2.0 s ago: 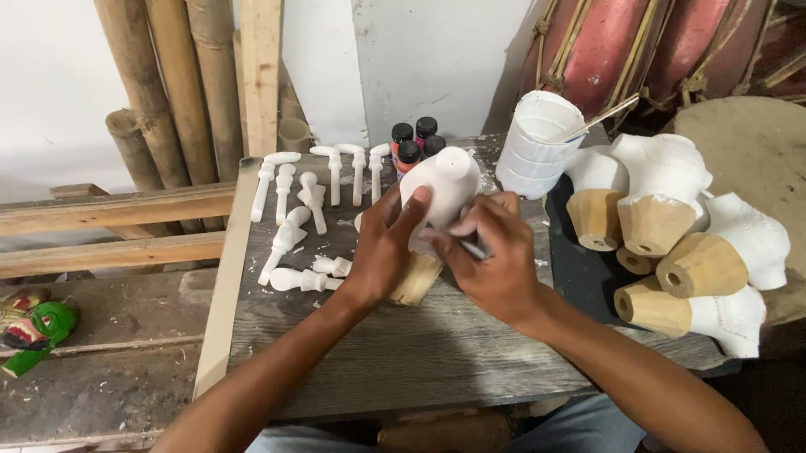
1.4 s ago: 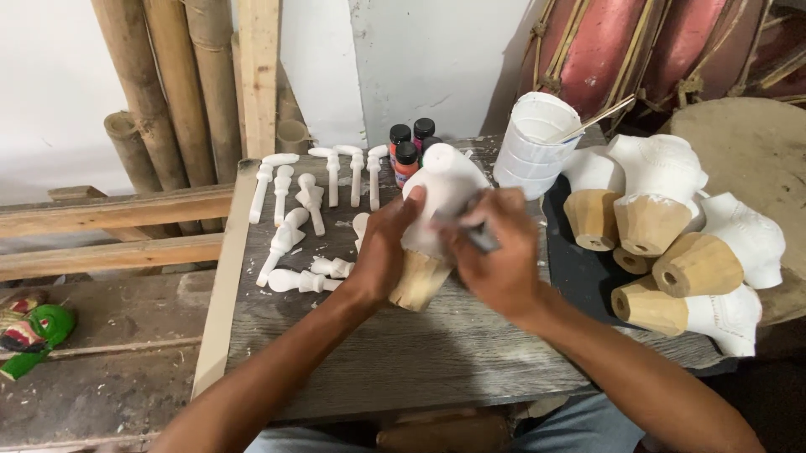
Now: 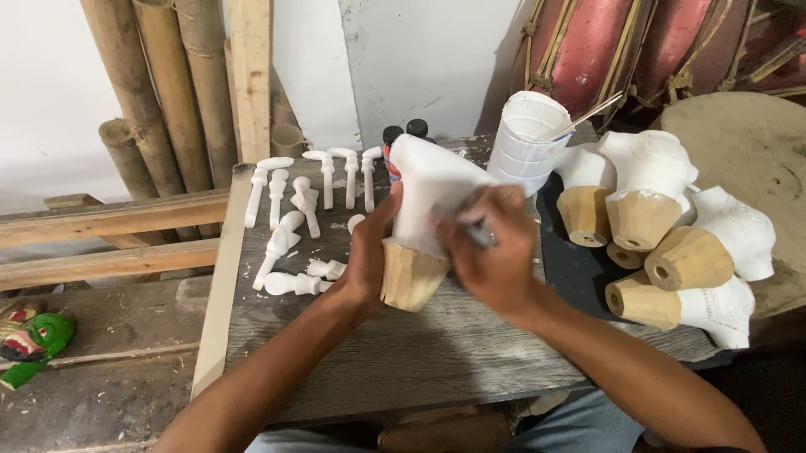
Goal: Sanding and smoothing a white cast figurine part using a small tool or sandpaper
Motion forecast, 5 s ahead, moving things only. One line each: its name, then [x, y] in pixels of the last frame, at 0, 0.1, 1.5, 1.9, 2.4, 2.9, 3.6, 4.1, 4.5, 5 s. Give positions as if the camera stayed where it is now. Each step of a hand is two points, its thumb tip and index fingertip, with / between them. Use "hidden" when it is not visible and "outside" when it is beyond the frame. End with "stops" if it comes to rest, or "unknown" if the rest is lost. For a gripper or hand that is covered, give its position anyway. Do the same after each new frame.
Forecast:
small gray piece of sandpaper: [471, 230] [462, 234] [462, 233] [481, 215] [483, 215] [460, 242] [465, 231] [483, 230] [466, 245] [506, 187]
left hand: [399, 179]/[444, 213] [399, 178]/[444, 208] [394, 173]/[450, 201] [404, 183]/[451, 211] [409, 184]/[455, 211] [403, 183]/[446, 212] [405, 173]/[450, 209] [422, 181]/[457, 211] [411, 171]/[454, 207] [406, 171]/[454, 204]
right hand: [438, 214]/[457, 229] [426, 226]/[457, 234] [426, 221]/[459, 234] [434, 202]/[462, 214] [439, 204]/[467, 215] [419, 231]/[449, 238] [435, 217]/[454, 227] [457, 213]/[473, 228] [431, 235]/[458, 243] [468, 176]/[495, 192]

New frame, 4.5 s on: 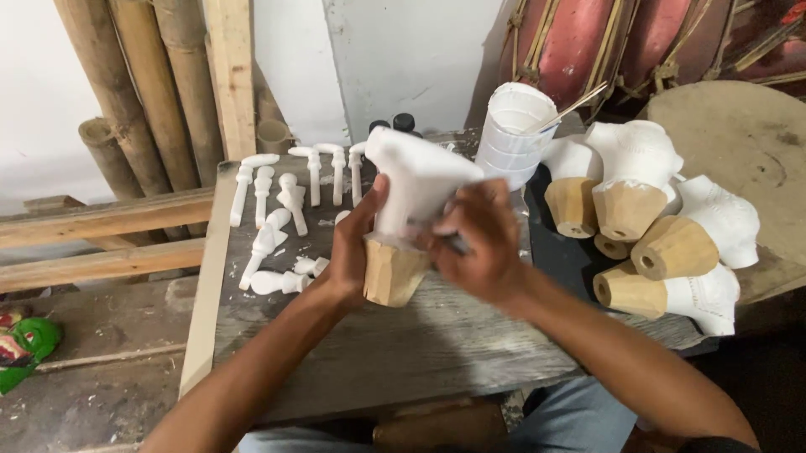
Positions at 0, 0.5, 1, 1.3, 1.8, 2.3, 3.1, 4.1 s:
small gray piece of sandpaper: [450, 240] [488, 180] [457, 218] [468, 207] [450, 241] [478, 199] [454, 236] [470, 216]
left hand: [391, 167]/[437, 202] [385, 166]/[436, 199] [403, 190]/[425, 200] [397, 191]/[424, 209] [393, 184]/[427, 216] [389, 187]/[432, 206] [365, 169]/[425, 199] [387, 181]/[440, 208]
right hand: [414, 231]/[442, 238] [449, 170]/[477, 185] [420, 205]/[453, 218] [425, 186]/[453, 202] [416, 227]/[442, 243] [439, 182]/[465, 200] [423, 226]/[445, 234] [451, 185]/[460, 218]

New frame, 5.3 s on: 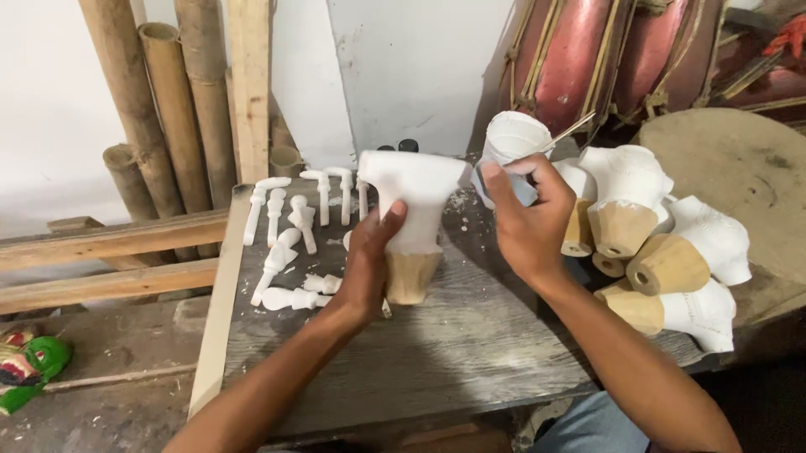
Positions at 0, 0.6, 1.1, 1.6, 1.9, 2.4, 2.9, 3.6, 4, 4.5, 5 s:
white figurine torso with wooden base: [413, 224] [387, 209] [391, 214] [399, 221] [395, 221] [407, 226] [404, 227] [410, 219] [405, 222] [401, 217] [401, 225]
small gray piece of sandpaper: [506, 187] [465, 187] [458, 208] [480, 211] [453, 212] [445, 184] [434, 191] [394, 250] [445, 200] [403, 236] [424, 203]
left hand: [408, 206]/[424, 213] [424, 221]/[386, 186] [433, 221]/[402, 197] [446, 238]/[393, 188] [443, 243]/[387, 188] [451, 243]/[389, 192] [444, 242]/[390, 191] [424, 239]/[397, 190] [434, 241]/[395, 184] [416, 235]/[395, 189] [434, 246]/[397, 192]
right hand: [494, 159]/[508, 190] [472, 201]/[450, 147] [461, 204]/[477, 190] [448, 197]/[461, 205] [441, 229]/[429, 229] [454, 201]/[426, 181] [449, 208]/[416, 188] [411, 288]/[382, 270] [469, 222]/[448, 199] [408, 265]/[397, 246] [439, 229]/[424, 199]

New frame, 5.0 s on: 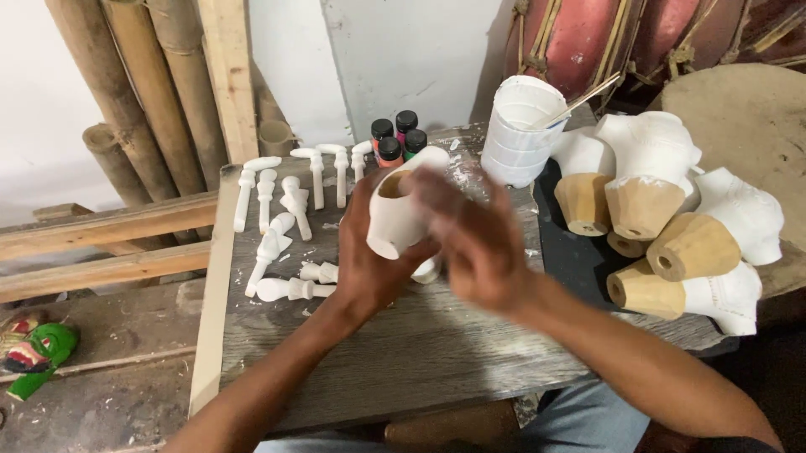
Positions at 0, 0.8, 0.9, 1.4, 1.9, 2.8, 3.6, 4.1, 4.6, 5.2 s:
white figurine torso with wooden base: [401, 214] [391, 204] [405, 200] [401, 213] [410, 214] [413, 206] [408, 204] [416, 224] [412, 223] [415, 203]
small gray piece of sandpaper: [426, 191] [406, 217] [395, 233] [426, 197] [437, 166] [394, 252] [404, 231] [438, 181] [431, 186] [397, 252]
left hand: [437, 237]/[396, 177] [414, 239]/[394, 168] [422, 242]/[392, 173] [436, 242]/[390, 168] [443, 238]/[394, 170] [441, 232]/[398, 176] [427, 235]/[391, 175] [444, 247]/[404, 178] [440, 251]/[402, 176] [444, 245]/[407, 173]
right hand: [442, 218]/[425, 189] [441, 242]/[399, 230] [424, 303]/[382, 266] [445, 228]/[418, 226] [461, 191]/[434, 176] [415, 274]/[391, 280] [419, 257]/[394, 251] [469, 196]/[441, 188] [455, 206]/[424, 195] [429, 254]/[398, 261]

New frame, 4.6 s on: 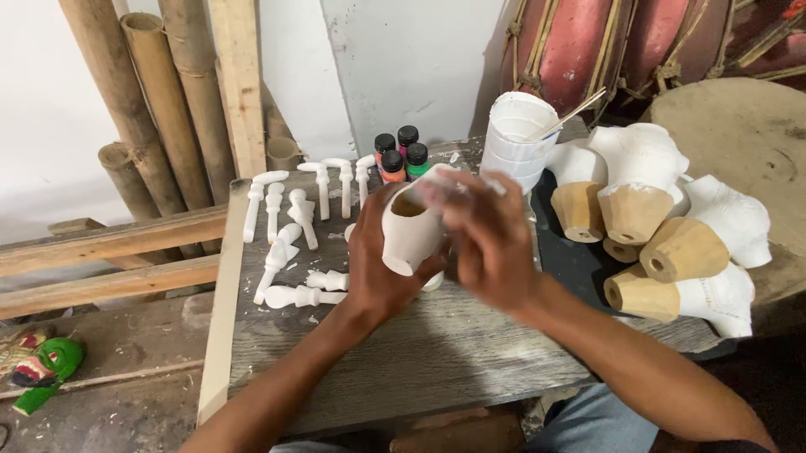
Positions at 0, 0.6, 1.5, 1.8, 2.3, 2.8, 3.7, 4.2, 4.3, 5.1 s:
white figurine torso with wooden base: [413, 228] [416, 209] [415, 225] [408, 217] [418, 224] [407, 220] stops
small gray piece of sandpaper: [431, 191] [400, 253] [437, 180] [415, 224] [444, 167] [431, 199] [462, 167] [447, 176] [440, 172] [463, 179]
left hand: [441, 254]/[404, 183] [444, 249]/[408, 181] [446, 243]/[403, 178] [445, 248]/[403, 180] [449, 242]/[406, 177] [439, 237]/[401, 173] [434, 221]/[398, 181] [428, 233]/[397, 176] [435, 233]/[380, 174] [433, 223]/[389, 172]
right hand: [454, 209]/[424, 200] [430, 254]/[401, 261] [466, 196]/[439, 188] [440, 241]/[412, 238] [471, 189]/[442, 179] [448, 227]/[425, 212] [477, 169]/[458, 158] [452, 189]/[450, 177] [445, 197]/[448, 179] [448, 193]/[460, 172]

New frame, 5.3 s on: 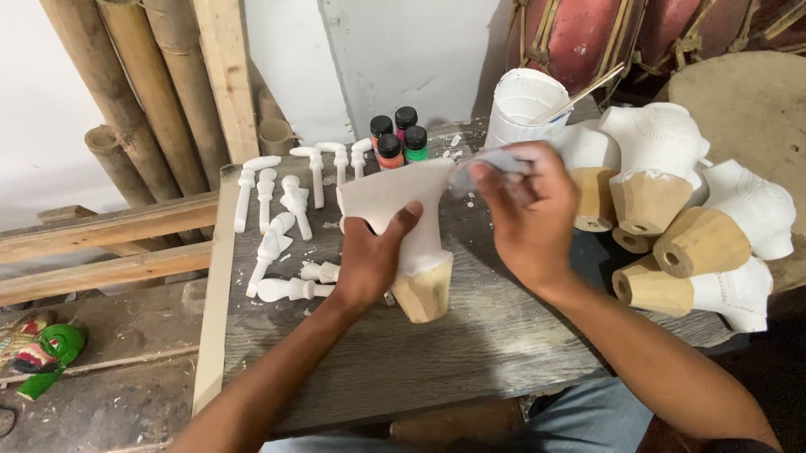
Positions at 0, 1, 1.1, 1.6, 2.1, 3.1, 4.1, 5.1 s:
white figurine torso with wooden base: [411, 233] [402, 220] [385, 209] [402, 215] [399, 209] [398, 216] [399, 211] [392, 190]
small gray piece of sandpaper: [485, 166] [427, 172] [397, 205] [424, 181] [426, 175] [417, 186] [421, 185] [391, 208]
left hand: [445, 189]/[405, 211] [442, 231]/[396, 166] [432, 228]/[390, 165] [435, 224]/[395, 168] [433, 223]/[387, 165] [437, 226]/[394, 168] [436, 220]/[394, 165] [441, 219]/[399, 171]
right hand: [476, 169]/[488, 161] [437, 200]/[420, 173] [410, 245]/[382, 225] [450, 196]/[426, 197] [443, 200]/[434, 207] [437, 208]/[429, 217] [436, 219]/[425, 221] [401, 241]/[388, 245]

